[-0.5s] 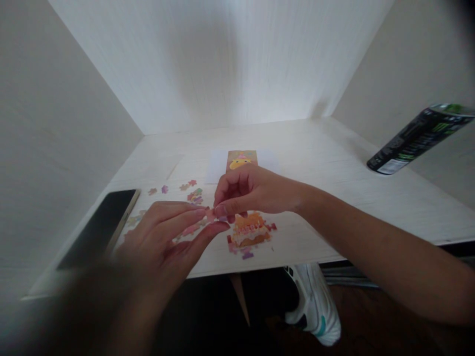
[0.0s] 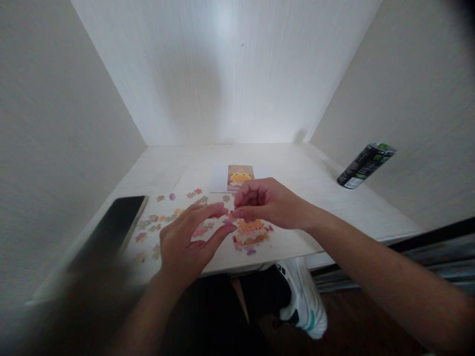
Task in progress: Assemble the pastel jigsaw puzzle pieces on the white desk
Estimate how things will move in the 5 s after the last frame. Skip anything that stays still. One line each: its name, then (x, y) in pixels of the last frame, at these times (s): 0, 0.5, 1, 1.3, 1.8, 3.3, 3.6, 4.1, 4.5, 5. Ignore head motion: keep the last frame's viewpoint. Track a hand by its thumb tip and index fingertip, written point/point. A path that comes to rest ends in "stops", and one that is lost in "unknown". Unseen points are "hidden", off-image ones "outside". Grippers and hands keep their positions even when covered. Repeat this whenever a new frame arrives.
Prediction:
pink puzzle piece: (232, 215) (238, 240) (273, 232) (270, 238) (266, 239) (271, 243) (267, 243) (275, 238) stops
left hand: (231, 226)/(224, 208) (241, 253)/(226, 234) (253, 251)/(267, 237) (254, 249)/(262, 236) (254, 250)/(264, 238) (254, 253)/(265, 242) (253, 254)/(262, 244) (252, 253)/(262, 245) (252, 251)/(263, 242) (253, 248)/(267, 238)
right hand: (235, 221)/(240, 209) (244, 258)/(251, 242) (280, 236)/(276, 233) (275, 243)/(268, 242) (272, 248)/(268, 244) (270, 248)/(275, 243) (267, 248)/(272, 244) (280, 237)/(286, 234) (285, 248)/(283, 232) (280, 245)/(279, 234)

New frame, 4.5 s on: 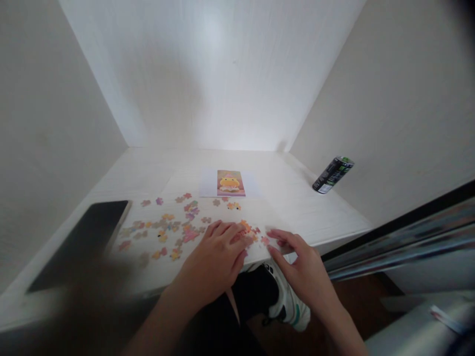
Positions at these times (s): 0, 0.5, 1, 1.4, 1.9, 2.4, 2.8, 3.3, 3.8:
right hand: (273, 248)/(272, 233) (270, 245)/(268, 235) (270, 244)/(271, 236) (265, 233)/(267, 229) (264, 231)/(268, 228) (261, 237)/(265, 231) (265, 239)/(265, 232) (265, 242)/(264, 232) (263, 251)/(254, 241)

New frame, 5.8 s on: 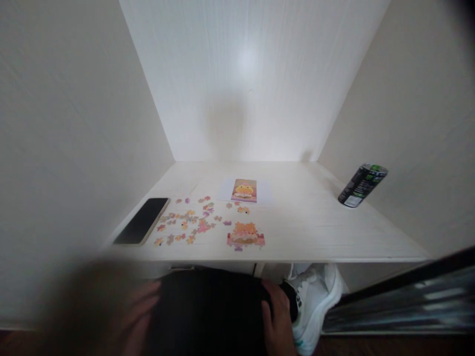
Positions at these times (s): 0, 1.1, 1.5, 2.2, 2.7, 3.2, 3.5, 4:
purple puzzle piece: (227, 222) (227, 222) (229, 222) (233, 219) (267, 247) stops
right hand: (263, 303)/(264, 285) (278, 273)/(273, 270) (278, 269)/(276, 266) (282, 268)/(279, 276) stops

